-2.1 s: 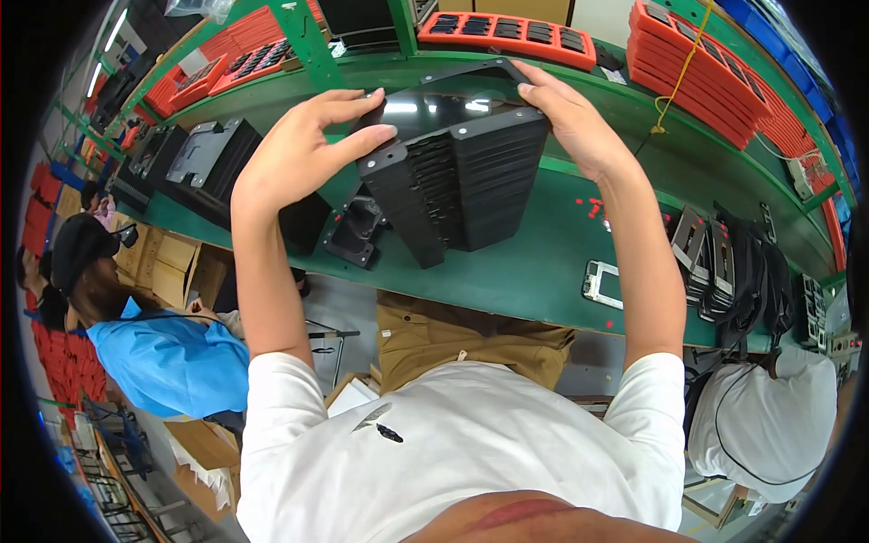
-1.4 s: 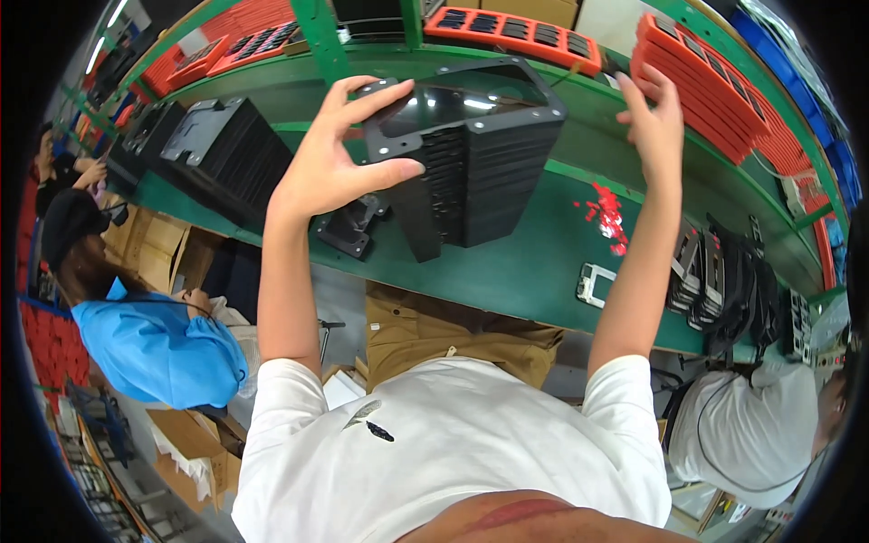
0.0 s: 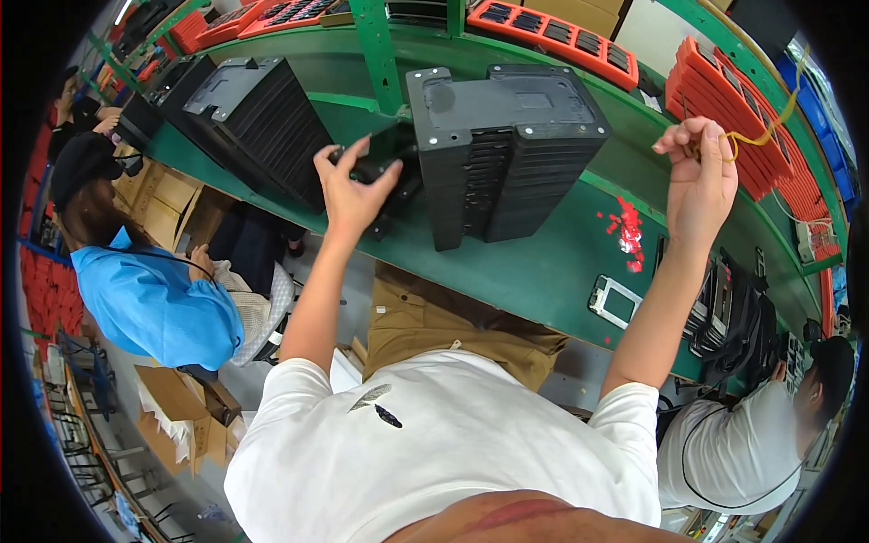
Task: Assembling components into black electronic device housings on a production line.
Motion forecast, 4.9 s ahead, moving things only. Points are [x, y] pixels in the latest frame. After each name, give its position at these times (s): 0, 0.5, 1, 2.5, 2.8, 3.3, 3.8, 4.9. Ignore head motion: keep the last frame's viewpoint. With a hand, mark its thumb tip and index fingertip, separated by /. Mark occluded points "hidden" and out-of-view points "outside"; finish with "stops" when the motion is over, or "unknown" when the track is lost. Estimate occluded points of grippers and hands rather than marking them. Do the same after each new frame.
black plastic fixture tray: [382, 156] [386, 183] [383, 198] stops
glossy black phone screen: [382, 152] [388, 179] [387, 194] stops
glossy black phone screen: hidden hidden hidden [668, 273] [668, 273] [668, 274] [668, 274] [534, 282]
silver metal phone frame: [616, 303] [616, 303] [616, 303] [601, 296] [576, 241] [498, 100] [523, 104] [523, 104]
thin tool on a yellow cord: [699, 141] [671, 124] stops
left hand: [391, 167]/[364, 142] [383, 225]/[352, 180] [382, 177]/[356, 125] [373, 236]/[387, 229] [395, 193]/[359, 114] [459, 166]/[432, 42] [342, 249]/[368, 223] [530, 327]/[546, 254]
right hand: [716, 134]/[691, 124] [706, 186]/[703, 171] [682, 266]/[693, 259] [621, 301]/[627, 309] [620, 210]/[633, 216] [529, 97]/[559, 93] [678, 242]/[689, 252] [558, 294]/[563, 269]

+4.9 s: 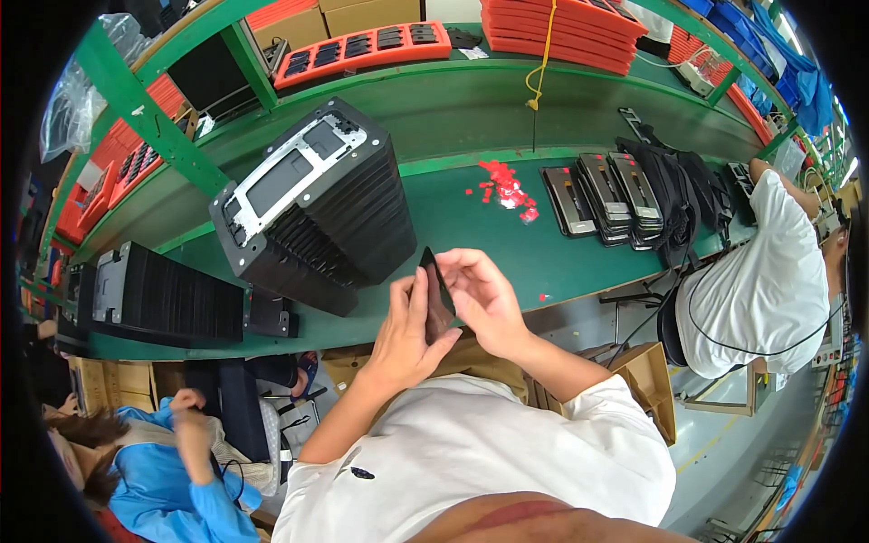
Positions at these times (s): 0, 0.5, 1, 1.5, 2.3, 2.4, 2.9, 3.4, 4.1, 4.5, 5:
glossy black phone screen: [436, 295] [422, 327] [427, 326] [373, 310] [278, 139] [303, 131] [309, 141] [308, 146] [302, 163] [299, 164] [310, 164]
thin tool on a yellow cord: [534, 122] [534, 122] [534, 122] [534, 122] [534, 122] [534, 122] [534, 122] [534, 122] [534, 122] [534, 122] [465, 60]
left hand: [454, 337]/[421, 270] [438, 359]/[407, 298] [442, 361]/[412, 299] [353, 326]/[384, 287] [271, 174]/[233, 105] [295, 168]/[257, 103] [301, 178]/[258, 104] [300, 181]/[256, 106] [241, 192]/[218, 154] [238, 213]/[233, 184] [249, 215]/[250, 179]
right hand: [443, 305]/[435, 279] [429, 311]/[421, 300] [428, 316]/[424, 311] [488, 200]/[488, 196] [390, 81]/[370, 74] [381, 77]/[361, 71] [356, 109]/[348, 95] [350, 115]/[348, 95] [350, 117]/[342, 97] [353, 119]/[327, 110] [464, 50]/[463, 55]

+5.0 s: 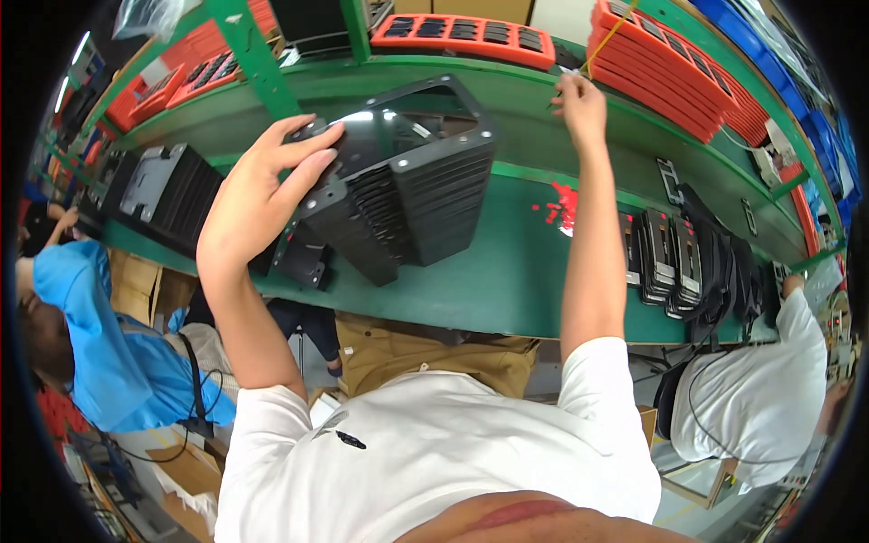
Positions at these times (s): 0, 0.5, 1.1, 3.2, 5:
black plastic fixture tray: [396, 140] [351, 157] [296, 220] [305, 240] [317, 234]
glossy black phone screen: [396, 132] [380, 141] [304, 211] [308, 235] [315, 231]
thin tool on a yellow cord: [570, 81] [366, 230] [575, 130] [581, 121] [581, 121]
left hand: [323, 163]/[334, 127] [344, 203]/[340, 133] [310, 240]/[284, 219] [322, 273]/[287, 244] unknown
right hand: [570, 71]/[567, 75] [386, 216]/[377, 201] [602, 120]/[574, 108] [460, 341]/[461, 335] unknown

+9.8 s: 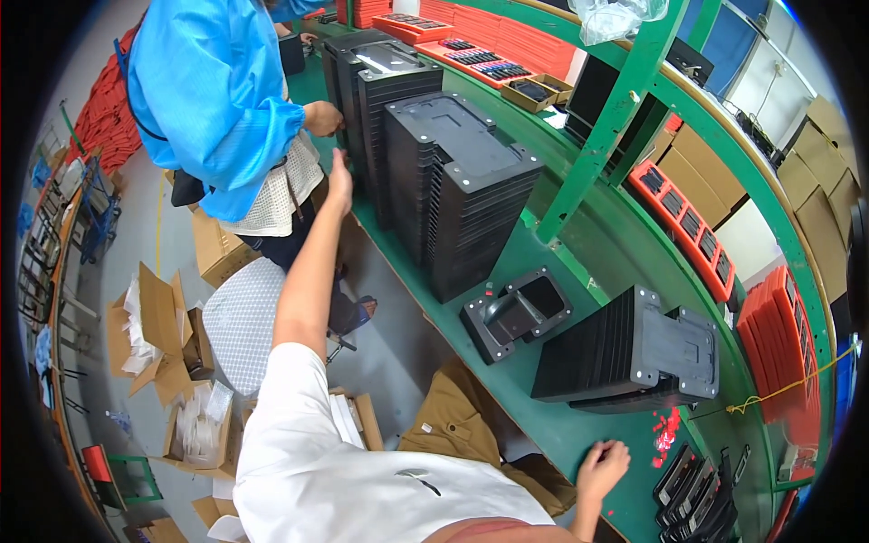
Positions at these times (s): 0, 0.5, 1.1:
left hand: [330, 152]/[338, 150] [337, 143]/[337, 140] [357, 140]/[351, 136]
right hand: [597, 446]/[603, 450] [533, 454]/[561, 431] [525, 469]/[561, 445]

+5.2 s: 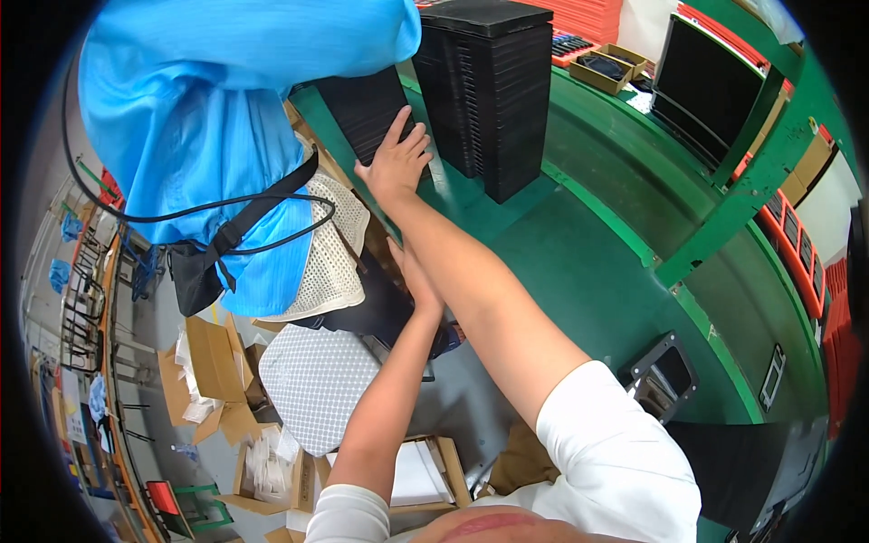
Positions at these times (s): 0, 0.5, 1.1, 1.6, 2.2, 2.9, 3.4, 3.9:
silver metal phone frame: [771, 376] [771, 376] [771, 376] [771, 376] [771, 376] hidden hidden [823, 329]
tall stack of black trays with grey top: [369, 115] [371, 97] [374, 118] [374, 118] [374, 118] hidden hidden hidden
left hand: [421, 237]/[399, 222] [418, 231]/[406, 212] [460, 201]/[424, 170] [495, 165]/[451, 138] [506, 173]/[464, 153] [518, 194]/[466, 170] [675, 480]/[692, 380] [704, 483]/[717, 363]
right hand: [358, 166]/[411, 109] [388, 184]/[417, 137] [550, 480]/[551, 462] [635, 512]/[660, 491] [617, 515]/[646, 494] [692, 503]/[699, 498] [747, 319]/[747, 314] [827, 342]/[819, 347]

